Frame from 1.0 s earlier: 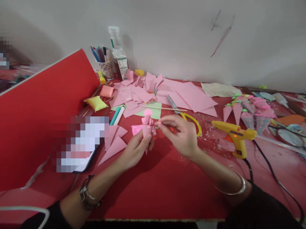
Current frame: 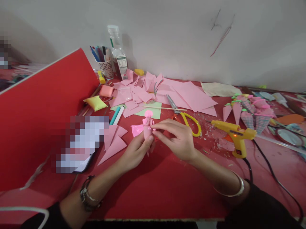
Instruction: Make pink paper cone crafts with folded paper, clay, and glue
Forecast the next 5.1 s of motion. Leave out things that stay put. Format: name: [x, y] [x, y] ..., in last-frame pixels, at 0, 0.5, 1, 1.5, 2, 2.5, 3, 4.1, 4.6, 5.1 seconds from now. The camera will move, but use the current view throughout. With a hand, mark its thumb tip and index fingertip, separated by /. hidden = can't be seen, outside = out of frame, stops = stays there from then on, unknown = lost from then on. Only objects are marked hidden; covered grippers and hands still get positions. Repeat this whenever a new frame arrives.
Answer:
pink paper cone with clay topping: [147, 128] [149, 128] [149, 129] [141, 124] [136, 120] [138, 121] [140, 122] stops
plastic packet of pink clay: [138, 130] [138, 130] [138, 130] [138, 130] [138, 130] [148, 126] [148, 127] [150, 128] stops
left hand: [154, 134]/[150, 149] [154, 136]/[151, 150] [155, 135]/[151, 149] [147, 129]/[147, 143] [141, 125]/[143, 134] [142, 126]/[143, 135] [144, 127]/[145, 135] stops
right hand: [155, 132]/[150, 130] [155, 132]/[154, 132] [154, 132]/[154, 135] [161, 124]/[159, 125] [157, 128]/[149, 127] [154, 128]/[148, 129] [150, 133]/[148, 132] unknown

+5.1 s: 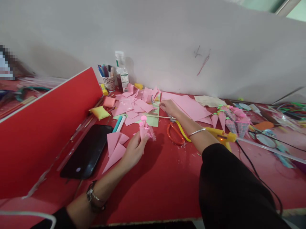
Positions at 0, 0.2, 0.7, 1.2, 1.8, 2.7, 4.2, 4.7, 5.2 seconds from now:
pink paper cone with clay topping: [143, 129] [143, 129] [145, 129] [139, 126] [142, 128] [143, 129] [158, 143] [159, 144] [160, 145]
plastic packet of pink clay: [151, 134] [151, 134] [151, 134] [149, 136] [150, 137] [148, 141] stops
left hand: [147, 134]/[148, 140] [147, 133]/[149, 140] [149, 135]/[148, 146] [145, 131]/[147, 138] [146, 132]/[149, 140] [147, 132]/[148, 141] [166, 152]/[163, 163] [167, 153]/[164, 165] [167, 153]/[164, 166]
right hand: [162, 107]/[158, 108] [161, 108]/[156, 110] [156, 123]/[153, 124] [155, 137]/[153, 134] [157, 139]/[155, 141] [163, 131]/[163, 132] [168, 144]/[163, 142] [167, 146]/[162, 146] [166, 146]/[164, 147]

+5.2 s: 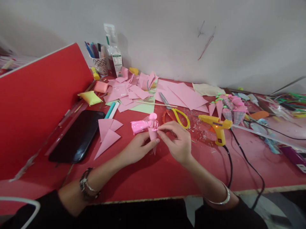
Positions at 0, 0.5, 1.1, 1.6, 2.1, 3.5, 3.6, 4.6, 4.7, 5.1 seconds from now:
pink paper cone with clay topping: [153, 130] [137, 115] [136, 115] [135, 114] [136, 114] [137, 115] [137, 115] [143, 120] [144, 122] [146, 126]
plastic packet of pink clay: [140, 127] [140, 127] [146, 126] [146, 126] [146, 126] [147, 127] [147, 127] [139, 128] stops
left hand: [160, 138]/[156, 150] [145, 121]/[143, 131] [144, 121]/[143, 130] [144, 120]/[143, 127] [144, 120]/[143, 128] [146, 121]/[144, 128] [146, 122]/[144, 129] [151, 130]/[148, 135] [153, 132]/[150, 138] [154, 136]/[152, 144]
right hand: [159, 131]/[157, 132] [161, 126]/[156, 123] [152, 128]/[152, 127] [152, 130]/[152, 125] [151, 131]/[149, 123] [150, 131]/[146, 130] [150, 131]/[147, 130] [160, 123]/[164, 124] [161, 123]/[162, 122] [163, 122]/[159, 121]

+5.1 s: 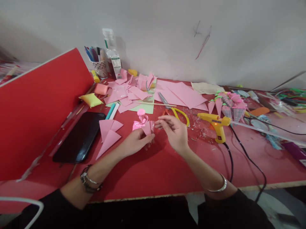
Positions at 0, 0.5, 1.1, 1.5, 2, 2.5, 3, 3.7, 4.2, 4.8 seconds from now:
pink paper cone with clay topping: [146, 125] [148, 126] [150, 128] [150, 128] [148, 126] [131, 113] [132, 115] [132, 115] [133, 115] [135, 115]
plastic packet of pink clay: [138, 126] [138, 126] [138, 126] [138, 126] [138, 126] [138, 126] [146, 126] [147, 126] [147, 127] [140, 127]
left hand: [154, 135]/[152, 143] [155, 136]/[152, 145] [156, 138]/[153, 147] [154, 138]/[153, 146] [155, 135]/[152, 144] [142, 121]/[141, 132] [144, 121]/[142, 133] [144, 121]/[144, 131] [144, 122]/[145, 131] [145, 124]/[147, 130]
right hand: [161, 121]/[158, 120] [160, 123]/[154, 121] [155, 128]/[151, 127] [156, 128]/[149, 127] [164, 122]/[158, 120] [155, 130]/[151, 130] [155, 128]/[149, 129] [156, 126]/[149, 125] [151, 131]/[149, 129] [160, 120]/[159, 120]

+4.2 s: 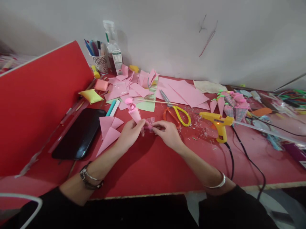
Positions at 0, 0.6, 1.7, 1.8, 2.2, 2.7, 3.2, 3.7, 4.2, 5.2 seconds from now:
pink paper cone with clay topping: [134, 113] [136, 113] [153, 121] [153, 121] [155, 123] [156, 125] [156, 127] [156, 127] [155, 125] [150, 137]
plastic packet of pink clay: [148, 125] [142, 125] stops
left hand: [145, 120]/[147, 129] [146, 122]/[148, 128] [157, 127]/[153, 143] [157, 127]/[153, 144] [159, 130]/[152, 146] [160, 133]/[152, 148] [163, 142]/[150, 151] [163, 144]/[151, 151] [163, 143]/[151, 148] [153, 136]/[153, 135]
right hand: [152, 129]/[149, 127] [162, 118]/[161, 118] [165, 121]/[161, 120] [165, 122]/[161, 119] [164, 122]/[158, 119] [162, 123]/[159, 122] [159, 130]/[161, 125] [165, 127]/[163, 122] [154, 134]/[167, 120] [149, 140]/[146, 133]

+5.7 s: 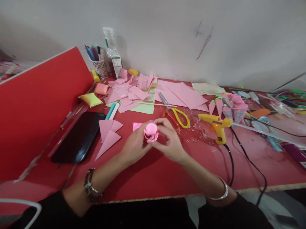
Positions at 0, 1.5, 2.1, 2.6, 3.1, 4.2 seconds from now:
pink paper cone with clay topping: [151, 133] [142, 121] [143, 122] [144, 122] [141, 122] [146, 126]
plastic packet of pink clay: [138, 126] [150, 126] [150, 131] stops
left hand: [154, 139]/[154, 131] [147, 126]/[144, 133] [148, 127]/[146, 134] [147, 128]/[146, 134] [147, 128]/[144, 137] [152, 134]/[149, 141]
right hand: [148, 140]/[148, 133] [152, 129]/[148, 129] [150, 133]/[147, 133] [155, 126]/[155, 128] [160, 122]/[162, 124] [158, 126]/[153, 123]

